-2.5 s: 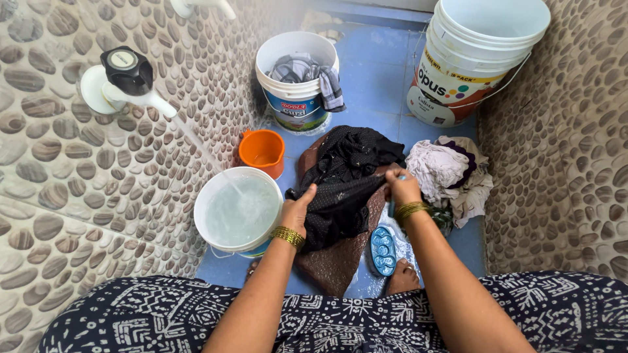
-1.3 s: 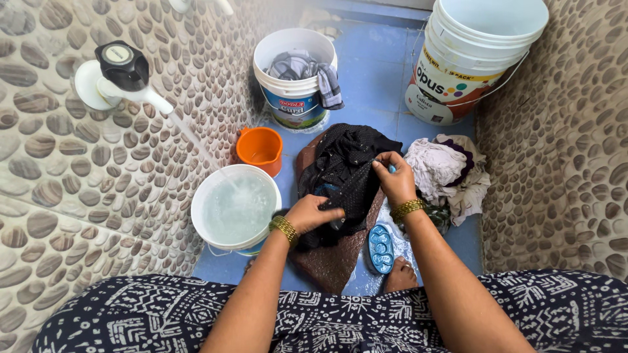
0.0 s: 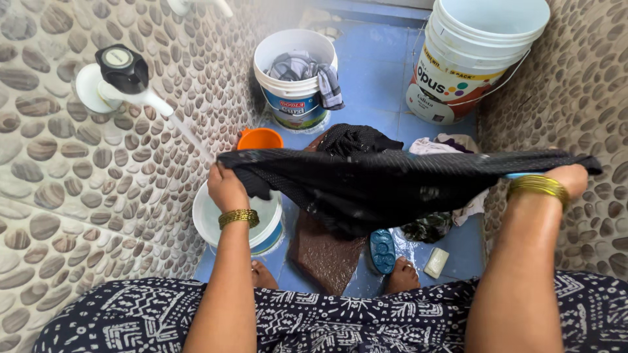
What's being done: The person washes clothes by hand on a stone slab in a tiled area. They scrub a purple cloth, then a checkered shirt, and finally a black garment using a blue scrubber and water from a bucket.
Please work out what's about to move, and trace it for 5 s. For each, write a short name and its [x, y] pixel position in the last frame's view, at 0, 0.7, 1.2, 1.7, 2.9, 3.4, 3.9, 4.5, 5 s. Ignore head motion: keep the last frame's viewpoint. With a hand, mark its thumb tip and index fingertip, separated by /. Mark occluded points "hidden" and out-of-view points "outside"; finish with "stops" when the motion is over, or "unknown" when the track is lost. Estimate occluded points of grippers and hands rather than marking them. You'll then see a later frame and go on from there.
black patterned garment: [378, 186] [368, 48] outside [354, 95] [346, 174] stops
small blue scrubber: [520, 176] hidden hidden outside [327, 212] [327, 212] [327, 212] [327, 212] [331, 223]
left hand: [226, 159]/[228, 157] outside unknown
right hand: [555, 139]/[552, 134] outside [449, 176]/[455, 170] [422, 209]/[427, 203] [300, 194]/[304, 187] [265, 211]/[265, 210] [254, 181]/[242, 190] [281, 166]/[272, 166] [334, 236]/[315, 218]

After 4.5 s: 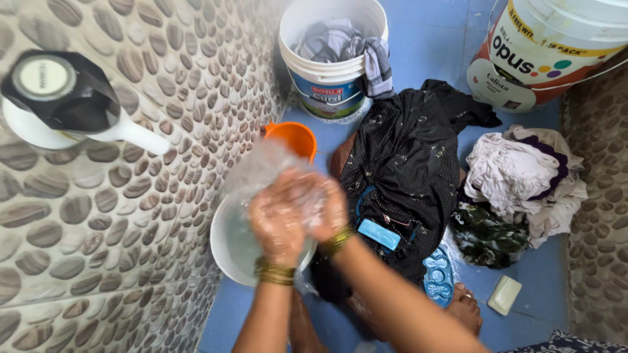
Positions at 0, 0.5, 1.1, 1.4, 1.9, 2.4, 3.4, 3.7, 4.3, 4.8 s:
black patterned garment: [402, 181] [402, 181] [395, 186] [399, 178] [399, 185] [409, 164] [395, 190] [407, 162] [402, 169] [402, 160]
small blue scrubber: [379, 234] [370, 230] [361, 238] [356, 241] [346, 233] [413, 193] [388, 163] hidden hidden hidden
left hand: [262, 190]/[293, 171] [398, 287]/[371, 247] [384, 300]/[385, 292] [387, 305]/[384, 291] [327, 268]/[314, 263] [396, 201]/[373, 180] [370, 322]/[365, 312] [388, 292]/[383, 257] [380, 267]/[377, 265] [381, 261]/[385, 234]
right hand: [317, 174]/[305, 175] [375, 249]/[353, 227] [399, 183]/[390, 165] [371, 246]/[355, 230] [359, 238]/[346, 229] [419, 207]/[406, 188] [388, 176]/[398, 155] [388, 238]/[368, 213] [384, 247]/[364, 224] [382, 242]/[370, 220]

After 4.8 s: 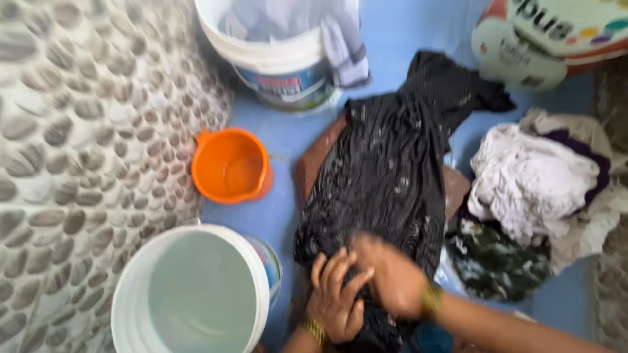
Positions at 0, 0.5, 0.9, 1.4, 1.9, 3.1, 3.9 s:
black patterned garment: [383, 186] [384, 187] [377, 203] [383, 184] [382, 182] [378, 195] [382, 191]
small blue scrubber: hidden [355, 217] [388, 136] [405, 279] hidden [400, 149] [372, 228]
left hand: [363, 301]/[367, 267] [371, 293]/[356, 239] [376, 282]/[362, 234] [372, 245]/[378, 219] [356, 232]/[371, 225] [388, 276]/[389, 235] [380, 315]/[382, 321]
right hand: [365, 269]/[349, 243] [368, 248]/[348, 220] [381, 160]/[378, 132] [417, 311]/[386, 281] [400, 279]/[389, 264] [400, 157]/[407, 127] [360, 247]/[342, 217]

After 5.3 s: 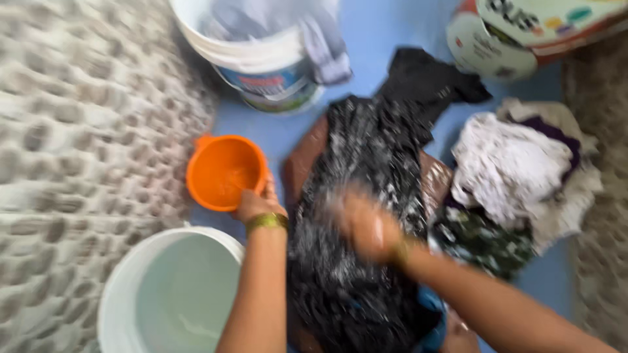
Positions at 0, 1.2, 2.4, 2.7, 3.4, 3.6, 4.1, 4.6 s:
black patterned garment: [365, 196] [382, 193] [378, 178] [382, 197] [334, 245] [341, 186] [370, 200] [373, 190]
small blue scrubber: hidden [358, 174] [403, 159] [407, 147] [422, 107] outside hidden hidden
orange plastic mug: [227, 174] [231, 161] stops
left hand: [243, 180]/[229, 178] [356, 279]/[362, 268] [376, 249]/[380, 222] [352, 243]/[356, 240] [264, 314]/[293, 290] [258, 290]/[281, 272] [353, 313]/[354, 299] [366, 295]/[320, 250]
right hand: [345, 229]/[325, 206] [366, 212]/[357, 183] [396, 182]/[387, 169] [407, 226]/[406, 221] [417, 58]/[412, 62] outside [350, 233]/[341, 212] [337, 224]/[327, 194]

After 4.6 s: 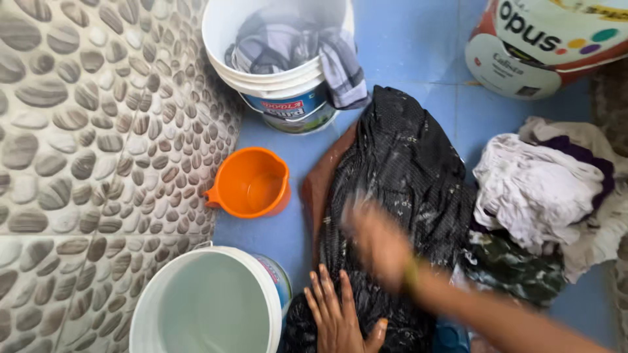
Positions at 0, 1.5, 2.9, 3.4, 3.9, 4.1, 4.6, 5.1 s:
black patterned garment: [392, 211] [403, 237] [390, 254] [390, 251] [394, 264] [387, 225] [374, 232] [379, 223]
small blue scrubber: hidden [376, 232] hidden hidden hidden [434, 102] [378, 252] [379, 205]
left hand: [385, 319]/[338, 271] outside [407, 286]/[353, 248] [425, 295]/[371, 242] [394, 331]/[360, 260] [364, 306]/[360, 260] [396, 320]/[377, 302] [404, 291]/[338, 233]
right hand: [355, 244]/[346, 214] [382, 273]/[357, 247] [364, 155]/[360, 133] [350, 167]/[354, 147] [407, 163]/[405, 154] [444, 68]/[448, 45] [366, 262]/[343, 247] [384, 250]/[367, 225]

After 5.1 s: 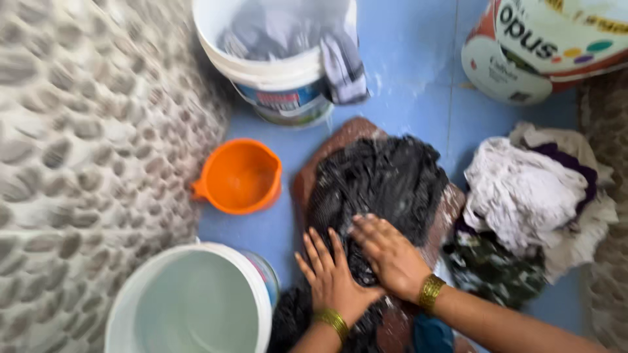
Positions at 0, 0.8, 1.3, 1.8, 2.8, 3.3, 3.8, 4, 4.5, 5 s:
black patterned garment: [368, 221] [364, 239] [362, 240] [363, 237] [361, 237] [363, 242] [358, 242] [359, 233] [361, 230] [360, 289]
small blue scrubber: [368, 203] [371, 137] [366, 144] hidden hidden hidden hidden [385, 161] hidden hidden
left hand: [390, 289]/[326, 230] [379, 302]/[328, 253] [363, 292]/[318, 250] [372, 293]/[330, 245] [374, 288]/[332, 240] [369, 292]/[330, 243] [375, 298]/[339, 246] [381, 291]/[348, 239] [357, 291]/[354, 257] [409, 222]/[396, 202]
right hand: [371, 247]/[355, 222] [356, 162]/[359, 145] [365, 166]/[348, 143] [377, 141]/[380, 118] [382, 145]/[395, 121] [343, 180]/[343, 163] [377, 168]/[374, 148] [376, 182]/[375, 157] [400, 267]/[407, 222] [407, 188]/[400, 167]

